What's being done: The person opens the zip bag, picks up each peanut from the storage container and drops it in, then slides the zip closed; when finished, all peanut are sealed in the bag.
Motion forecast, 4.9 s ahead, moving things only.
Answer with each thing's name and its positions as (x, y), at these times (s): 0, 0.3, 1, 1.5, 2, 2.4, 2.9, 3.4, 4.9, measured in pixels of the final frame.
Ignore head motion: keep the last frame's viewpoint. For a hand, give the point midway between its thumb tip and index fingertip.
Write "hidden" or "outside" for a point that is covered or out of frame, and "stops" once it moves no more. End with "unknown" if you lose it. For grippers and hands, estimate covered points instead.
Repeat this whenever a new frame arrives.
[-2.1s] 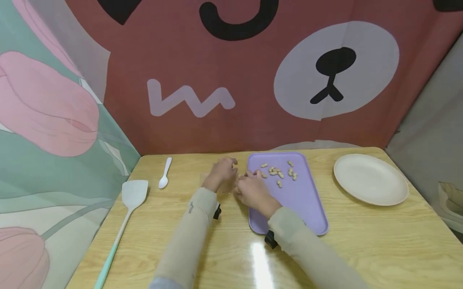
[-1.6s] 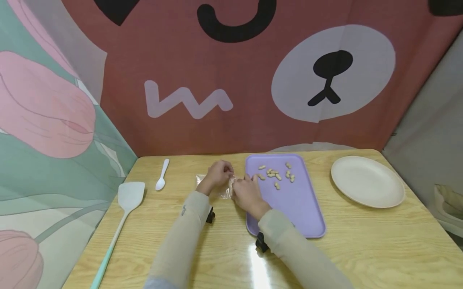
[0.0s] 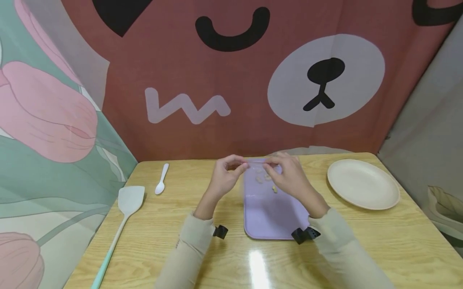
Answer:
clear zip bag: (258, 177) (256, 175) (254, 174) (254, 174) (252, 175) (256, 175) (256, 177) (256, 172) (240, 186)
left hand: (249, 163) (251, 163) (259, 168) (257, 171) (258, 173) (260, 175) (255, 180) (250, 174) (247, 178)
right hand: (266, 165) (267, 165) (259, 169) (258, 175) (256, 174) (259, 173) (264, 175) (269, 171) (254, 178)

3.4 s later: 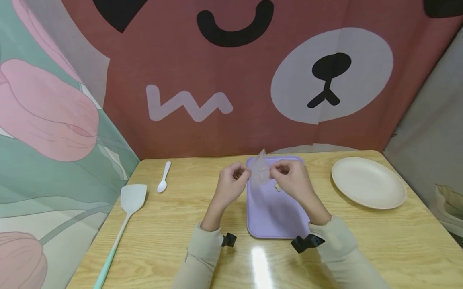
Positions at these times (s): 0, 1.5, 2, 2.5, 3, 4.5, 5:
clear zip bag: (260, 171) (243, 186) (241, 185) stops
peanut in shell: (278, 188) (278, 188) (278, 188) (278, 188) (275, 188) (241, 168) hidden
right hand: (273, 170) (257, 177) (264, 170) (284, 167) (279, 185) (244, 168) (242, 173)

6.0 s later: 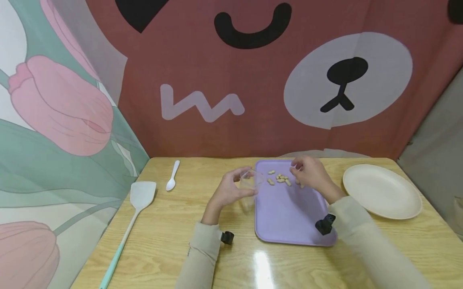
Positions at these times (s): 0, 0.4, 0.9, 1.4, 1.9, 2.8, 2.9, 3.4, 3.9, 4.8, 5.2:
peanut in shell: (302, 185) (301, 184) (301, 184) (300, 177) (275, 160) (247, 168) (247, 169) hidden hidden hidden hidden
right hand: (293, 168) (302, 181) (304, 184) (303, 178) (277, 161) (249, 169) (249, 170) (248, 170) (265, 163) (299, 179) (299, 180)

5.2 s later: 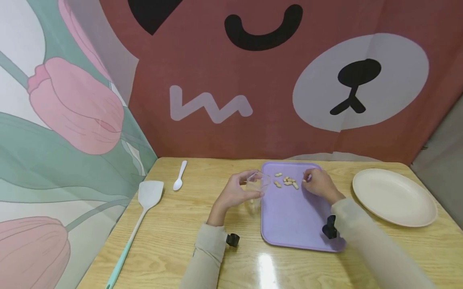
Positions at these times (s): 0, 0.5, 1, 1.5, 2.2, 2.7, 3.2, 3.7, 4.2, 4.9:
peanut in shell: (304, 183) (305, 179) (292, 164) (264, 166) (256, 174) hidden hidden hidden hidden hidden
peanut in shell: (305, 174) (305, 174) (305, 174) (305, 174) (305, 174) (305, 174) (305, 174) (305, 174) (305, 172) (268, 162)
right hand: (307, 183) (308, 180) (295, 166) (266, 169) (258, 175) (273, 164) (305, 158) (308, 174) (307, 172) (269, 165)

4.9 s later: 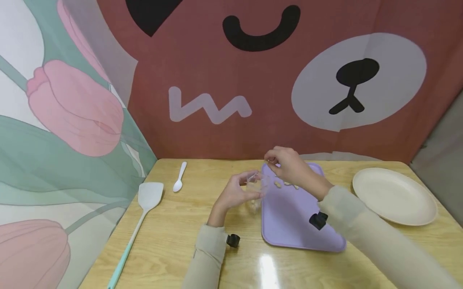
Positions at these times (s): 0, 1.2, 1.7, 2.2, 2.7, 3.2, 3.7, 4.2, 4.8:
peanut in shell: (296, 186) (296, 186) (295, 184) (296, 184) (277, 166) (257, 172) hidden hidden hidden
right hand: (269, 165) (276, 166) (296, 184) (297, 184) (279, 169) (258, 174) (259, 174) (288, 177) (289, 183)

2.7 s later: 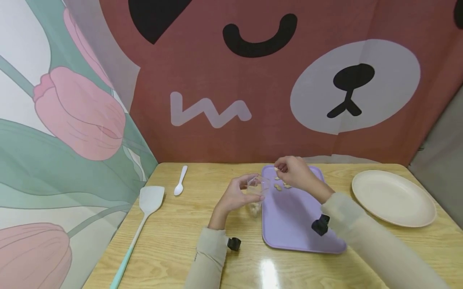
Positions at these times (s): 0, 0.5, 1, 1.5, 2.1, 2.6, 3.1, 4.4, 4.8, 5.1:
peanut in shell: (276, 169) (257, 175) hidden hidden hidden hidden hidden hidden hidden hidden
peanut in shell: (287, 186) (287, 186) (287, 186) (287, 186) (287, 185) (275, 165) (253, 175) hidden hidden hidden
right hand: (278, 171) (258, 177) (258, 176) (287, 179) (289, 185) (276, 167) (255, 177) (268, 168) (288, 172) (293, 181)

